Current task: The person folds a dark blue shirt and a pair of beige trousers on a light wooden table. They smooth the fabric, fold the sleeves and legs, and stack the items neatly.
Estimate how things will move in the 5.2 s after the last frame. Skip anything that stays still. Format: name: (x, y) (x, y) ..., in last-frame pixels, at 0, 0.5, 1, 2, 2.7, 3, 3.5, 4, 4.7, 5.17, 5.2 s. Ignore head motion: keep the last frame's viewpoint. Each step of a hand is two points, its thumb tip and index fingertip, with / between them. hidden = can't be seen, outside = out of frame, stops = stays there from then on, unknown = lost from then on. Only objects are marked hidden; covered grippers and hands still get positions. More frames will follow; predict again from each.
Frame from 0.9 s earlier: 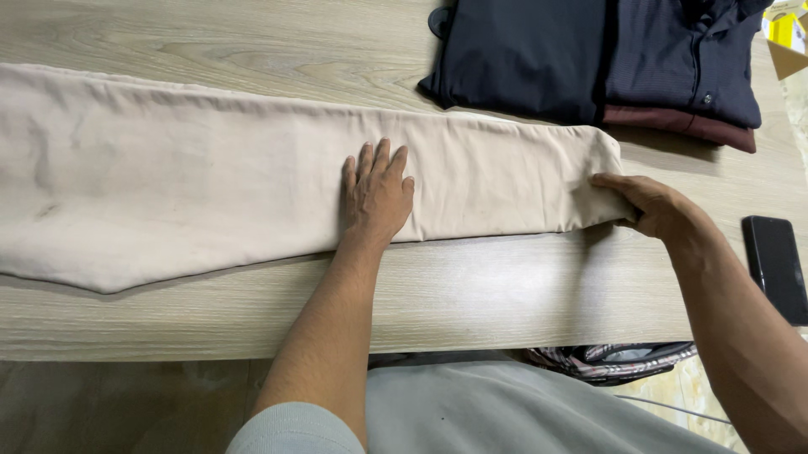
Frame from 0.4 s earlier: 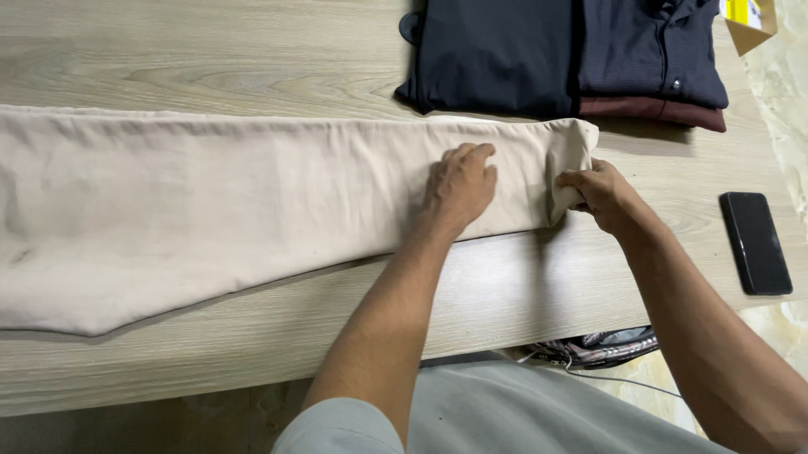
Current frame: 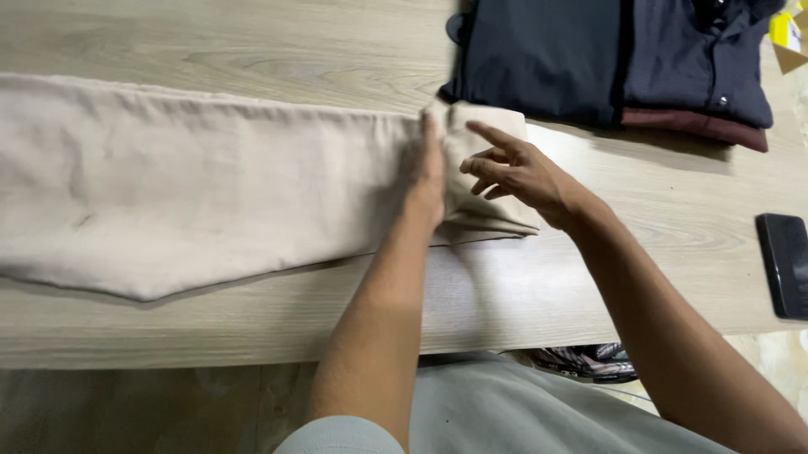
beige trousers: (240, 189) (232, 196) (185, 191) (186, 191) (204, 196) (207, 185) (206, 190) (214, 191) (242, 200) (225, 206) (221, 206)
left hand: (423, 120)/(426, 142) (446, 149)/(426, 106) (378, 174)/(357, 155) (338, 177)/(329, 159) (398, 155)/(377, 112) (342, 180)/(325, 161) (376, 170)/(358, 125) (372, 184)/(353, 143) (511, 198)/(469, 176) (472, 181)/(471, 175) (470, 173)/(472, 168)
right hand: (482, 165)/(484, 126) (518, 175)/(523, 166) (489, 153)/(488, 172) (480, 171)/(485, 177) (522, 163)/(520, 170) (506, 164)/(518, 162) (436, 171)/(471, 131) (475, 164)/(496, 136) (517, 167)/(493, 182) (530, 195)/(499, 192) (533, 197)/(504, 193)

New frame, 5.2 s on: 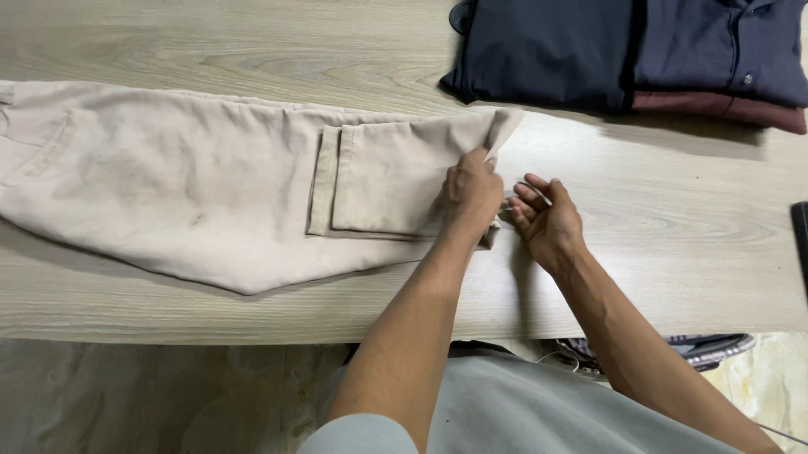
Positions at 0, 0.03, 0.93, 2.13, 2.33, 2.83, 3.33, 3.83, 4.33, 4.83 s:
beige trousers: (259, 189) (255, 188) (319, 159) (303, 157) (303, 166) (304, 172) (318, 167) (303, 142) (301, 152) (370, 163)
left hand: (495, 164)/(494, 160) (493, 157)/(495, 152) (217, 111)/(231, 114) (181, 130)/(180, 127) (179, 152)/(172, 138) (284, 130)/(269, 90) (290, 121)/(272, 79) (302, 163)/(287, 122) (204, 138)/(143, 129) (267, 165)/(273, 166)
right hand: (555, 180)/(522, 178) (557, 183)/(528, 179) (489, 149)/(495, 151) (416, 132)/(431, 151) (429, 141)/(451, 149) (330, 118)/(365, 79) (357, 112)/(393, 78) (363, 155)/(395, 122) (418, 163)/(446, 168) (482, 152)/(497, 148)

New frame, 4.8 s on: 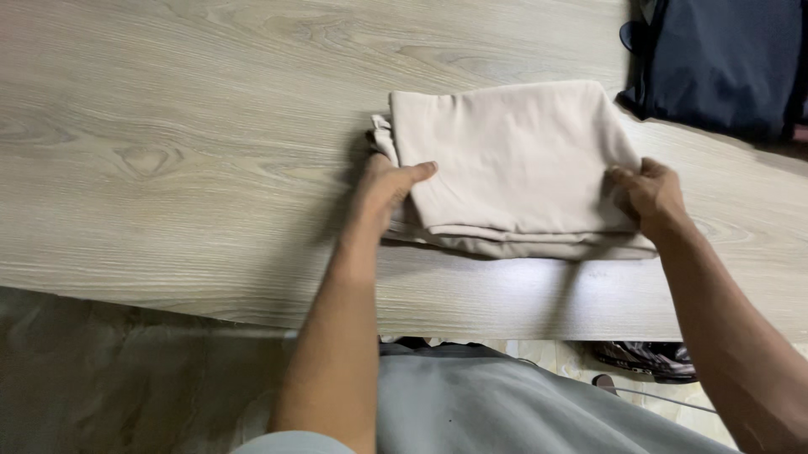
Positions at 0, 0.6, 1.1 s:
beige trousers: (511, 170) (553, 152) (605, 184)
left hand: (433, 166)/(424, 165) (531, 212)/(519, 224) (574, 242)/(555, 254)
right hand: (614, 171)/(622, 168) (603, 197)/(596, 204) (652, 221)/(633, 227)

